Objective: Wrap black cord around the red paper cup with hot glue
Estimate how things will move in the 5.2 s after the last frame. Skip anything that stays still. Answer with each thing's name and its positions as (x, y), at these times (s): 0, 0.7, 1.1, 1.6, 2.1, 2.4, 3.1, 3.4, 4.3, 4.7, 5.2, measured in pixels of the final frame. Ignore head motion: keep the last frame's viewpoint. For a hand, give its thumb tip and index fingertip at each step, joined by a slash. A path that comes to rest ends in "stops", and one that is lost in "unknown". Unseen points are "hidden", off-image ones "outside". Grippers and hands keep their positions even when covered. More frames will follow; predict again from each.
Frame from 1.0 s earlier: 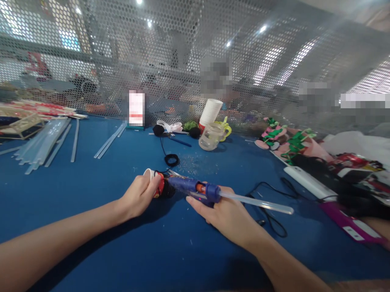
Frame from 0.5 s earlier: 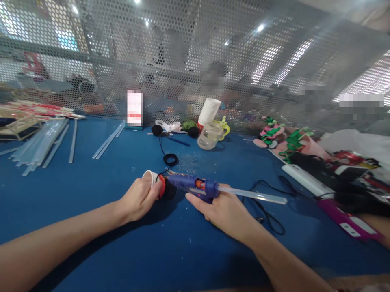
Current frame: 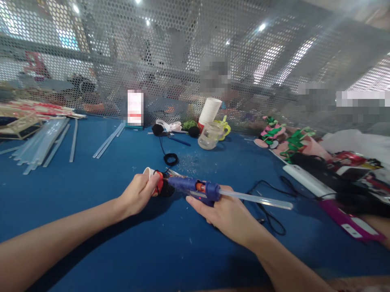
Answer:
blue hot glue gun: (196, 189) (194, 194) (192, 197) (191, 197) (196, 190) (196, 187) (197, 186) (198, 186) (197, 192) (193, 196) (212, 172)
left hand: (160, 173)/(151, 190) (158, 170)/(151, 189) (157, 169)/(153, 188) (157, 168)/(155, 187) (160, 173)/(152, 192) (160, 179)/(152, 197) (162, 181)/(154, 199) (162, 182)/(154, 199) (159, 171)/(151, 188) stops
right hand: (190, 197)/(193, 204) (190, 202)/(192, 202) (188, 203)/(192, 208) (188, 204)/(191, 208) (191, 197)/(194, 204) (191, 193)/(189, 196) (192, 193)/(188, 194) (193, 193)/(189, 194) (192, 199)/(194, 206) (189, 203)/(191, 207) (202, 184)/(205, 187)

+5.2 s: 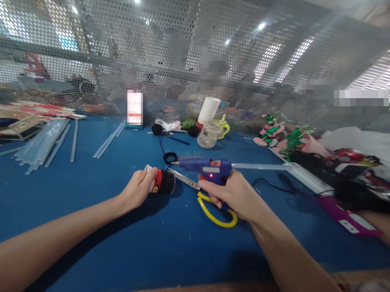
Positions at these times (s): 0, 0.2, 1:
red paper cup: (158, 180) (159, 182) (161, 189)
blue hot glue gun: (208, 169) (219, 152) (211, 164)
left hand: (157, 168)/(150, 185) (158, 172)/(150, 189) (164, 192)/(158, 205)
right hand: (200, 181)/(203, 185) (212, 159)/(214, 163) (163, 168)/(159, 182)

